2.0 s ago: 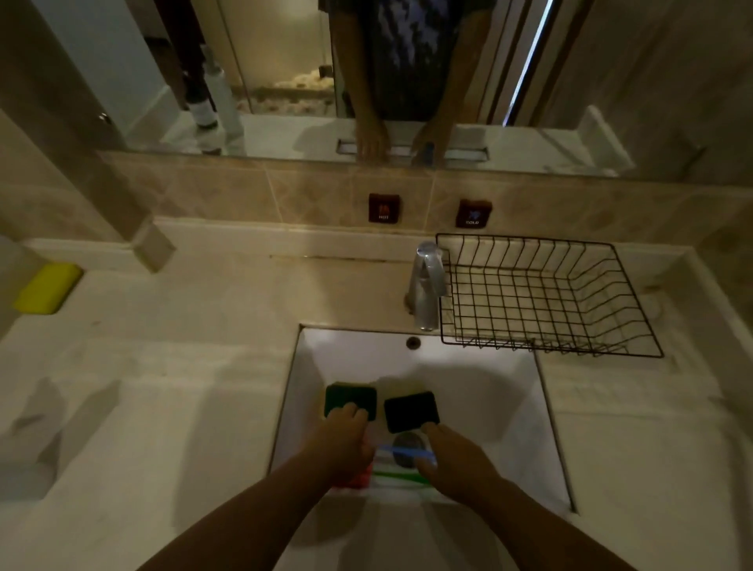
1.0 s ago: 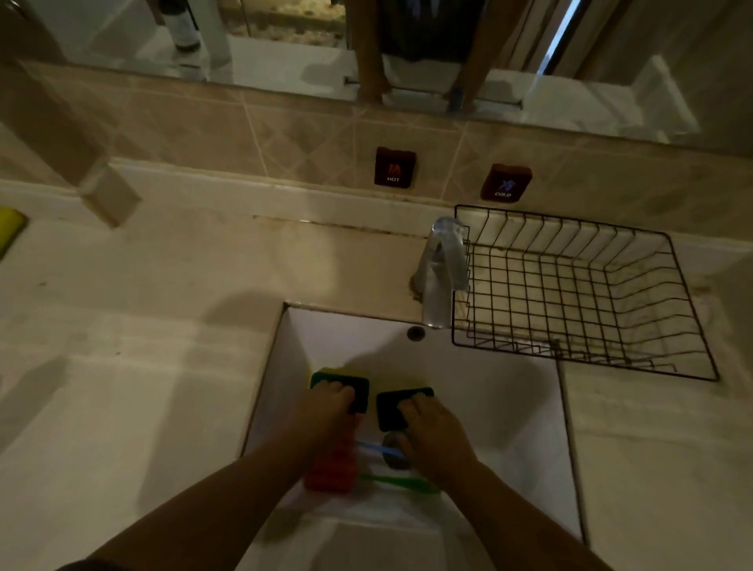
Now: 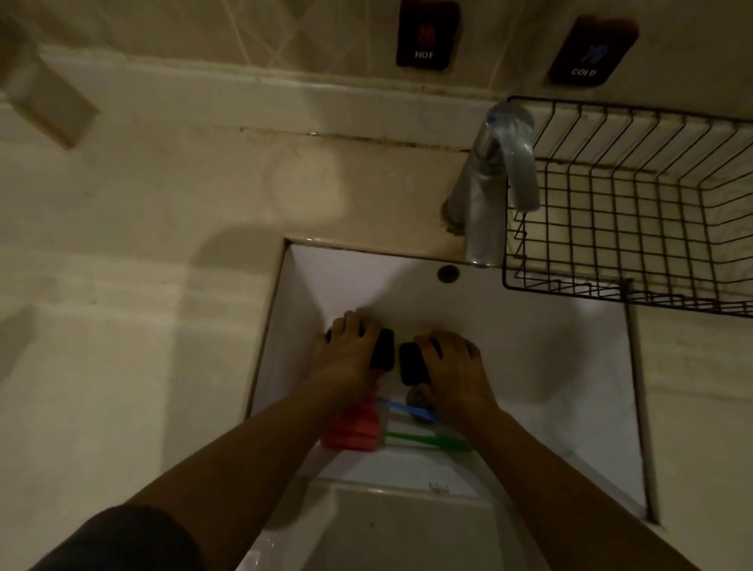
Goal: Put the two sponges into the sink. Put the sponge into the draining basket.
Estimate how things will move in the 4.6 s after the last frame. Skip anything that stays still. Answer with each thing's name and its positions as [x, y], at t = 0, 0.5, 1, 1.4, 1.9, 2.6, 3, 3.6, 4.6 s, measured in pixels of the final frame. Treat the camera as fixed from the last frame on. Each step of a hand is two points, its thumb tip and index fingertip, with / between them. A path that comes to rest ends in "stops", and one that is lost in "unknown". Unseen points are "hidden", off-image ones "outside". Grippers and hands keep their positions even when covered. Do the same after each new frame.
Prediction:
green and yellow sponge: [362, 348] [383, 325] [423, 347] [618, 293] [600, 217] [566, 184] stops
green and yellow sponge: [431, 363] [495, 360] [528, 369] [705, 305] [675, 222] [627, 190] [625, 189] [633, 187] [642, 195]
left hand: [383, 370]/[375, 325] [404, 361]/[391, 297] [443, 383]/[439, 307] [642, 327]/[629, 237] [619, 245]/[606, 184] [577, 201]/[577, 155] [572, 195]/[575, 151] [563, 207]/[581, 147] [525, 414]/[515, 359]
right hand: [423, 391]/[421, 339] [468, 384]/[489, 323] [500, 399]/[525, 322] [679, 328]/[707, 245] [660, 243]/[669, 184] [616, 212]/[625, 164] [616, 211]/[622, 163] [615, 217]/[630, 160] [586, 454]/[598, 397]

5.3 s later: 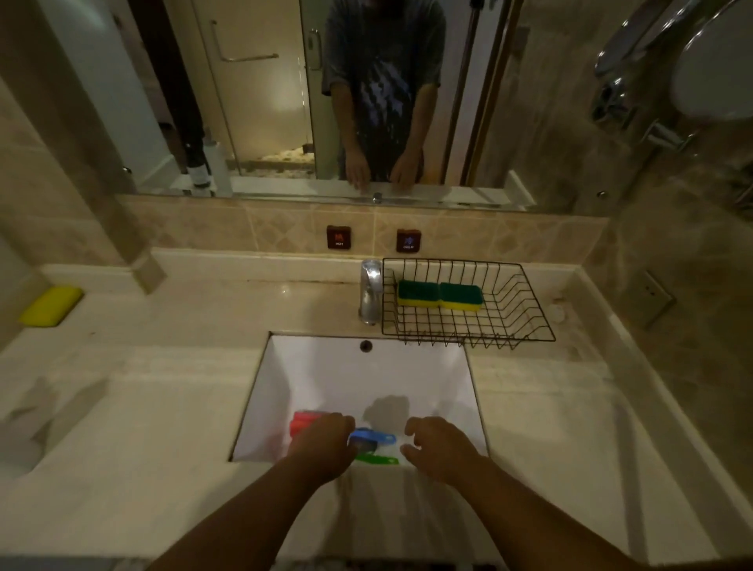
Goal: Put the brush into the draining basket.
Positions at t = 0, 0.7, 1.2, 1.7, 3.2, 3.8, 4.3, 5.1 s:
blue-handled red sponge brush: [353, 433] [353, 433] [353, 433] [339, 437] [433, 357] [450, 323] [448, 306] [442, 323]
green-handled red sponge brush: [360, 457] [360, 457] [360, 457] [338, 462] [425, 378] [447, 350] [449, 324] [445, 345]
left hand: [358, 441]/[353, 432] [324, 428]/[323, 431] [327, 448]/[322, 437] [325, 460]/[324, 443] [410, 371]/[424, 348] [430, 343]/[433, 334] [435, 313]/[442, 298] [431, 333]/[437, 319]
right hand: [400, 443]/[407, 436] [372, 437]/[375, 431] [357, 437]/[360, 427] [367, 431]/[366, 430] [463, 358]/[466, 359] [479, 325]/[484, 326] [474, 305]/[475, 304] [471, 317]/[469, 318]

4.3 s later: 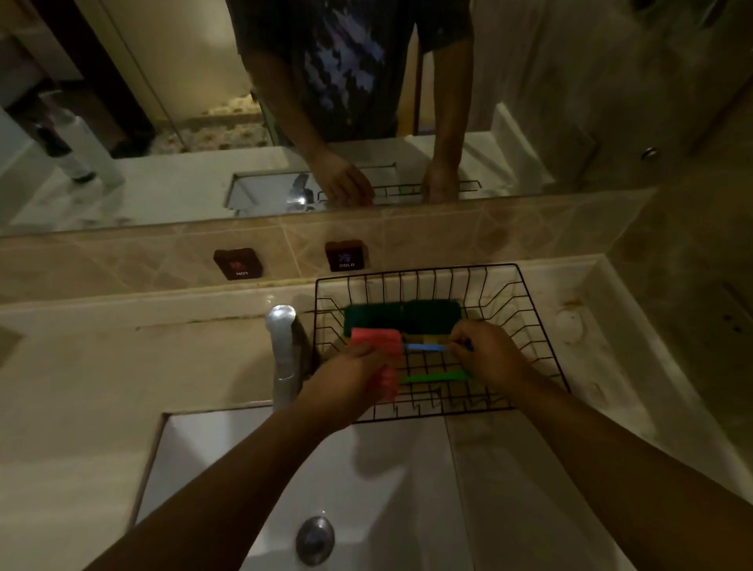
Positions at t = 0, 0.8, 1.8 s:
green-handled red sponge brush: [414, 379] [414, 397] [414, 393]
left hand: [387, 380]/[397, 351] [389, 394]/[399, 367] [393, 394]/[397, 367]

